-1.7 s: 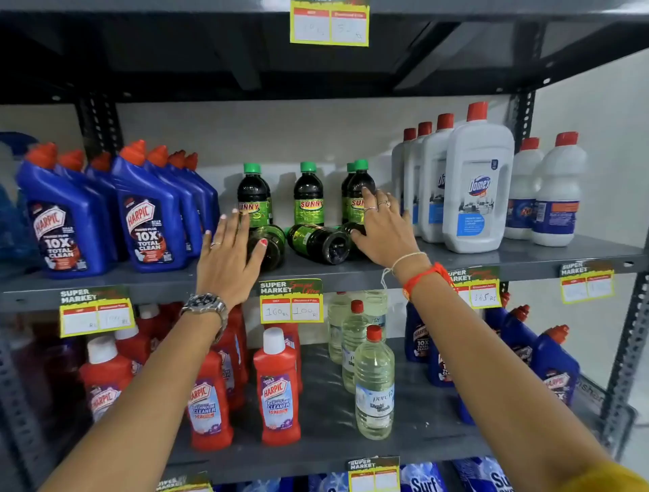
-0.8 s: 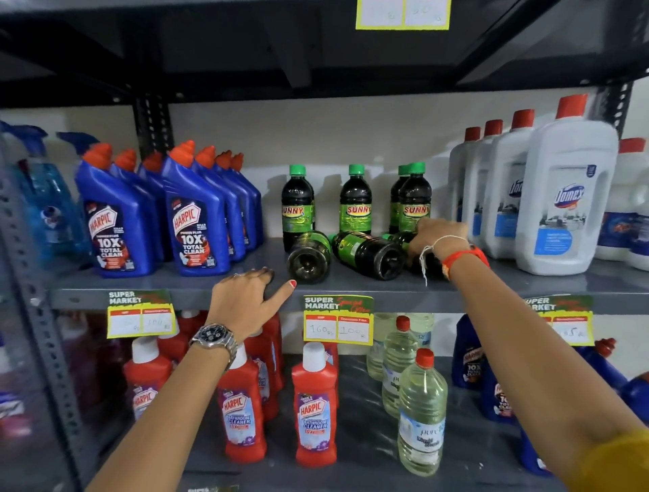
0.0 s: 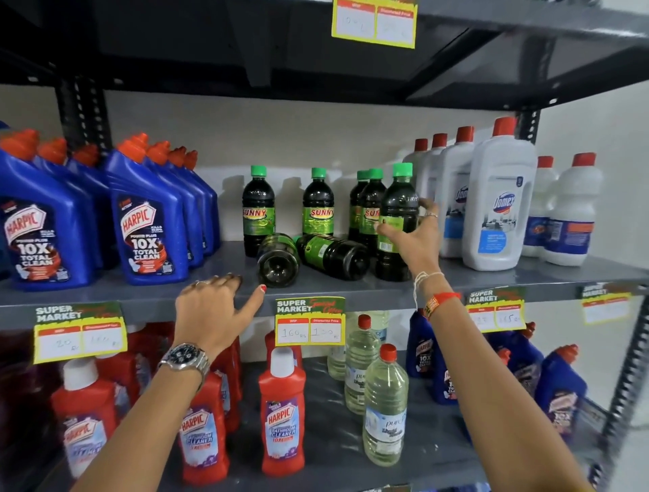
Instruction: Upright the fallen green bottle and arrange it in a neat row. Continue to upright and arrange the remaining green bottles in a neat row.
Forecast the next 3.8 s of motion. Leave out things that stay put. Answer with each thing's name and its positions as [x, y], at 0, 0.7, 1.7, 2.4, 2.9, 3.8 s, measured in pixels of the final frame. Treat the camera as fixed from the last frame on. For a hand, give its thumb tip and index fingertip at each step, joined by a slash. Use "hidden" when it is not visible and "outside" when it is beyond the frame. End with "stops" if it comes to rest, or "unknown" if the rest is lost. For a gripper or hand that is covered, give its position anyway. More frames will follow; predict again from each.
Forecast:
dark green Sunny bottle: [334, 256] [334, 256] [334, 256] [334, 256] [324, 256] [325, 222]
right hand: [377, 225]/[414, 200] [390, 242]/[410, 228] [378, 245]/[406, 233] [311, 232]/[325, 198] [315, 252]/[324, 238] [305, 231]/[346, 199]

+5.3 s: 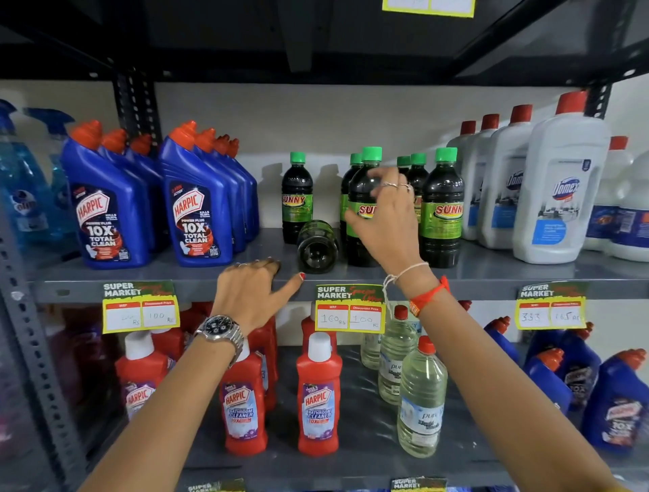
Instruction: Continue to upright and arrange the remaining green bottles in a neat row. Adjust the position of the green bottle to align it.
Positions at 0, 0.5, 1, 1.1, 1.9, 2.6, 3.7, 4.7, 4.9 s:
dark green Sunny bottle: [317, 246] [317, 244] [318, 242] [319, 228] [303, 209] [293, 208] stops
left hand: [302, 275]/[276, 271] [291, 275]/[266, 273] [290, 275]/[266, 273] [290, 275]/[267, 272] [290, 274]/[267, 268] [289, 275]/[266, 274] [292, 266]/[266, 250] [312, 255]/[291, 235] [311, 257]/[290, 236]

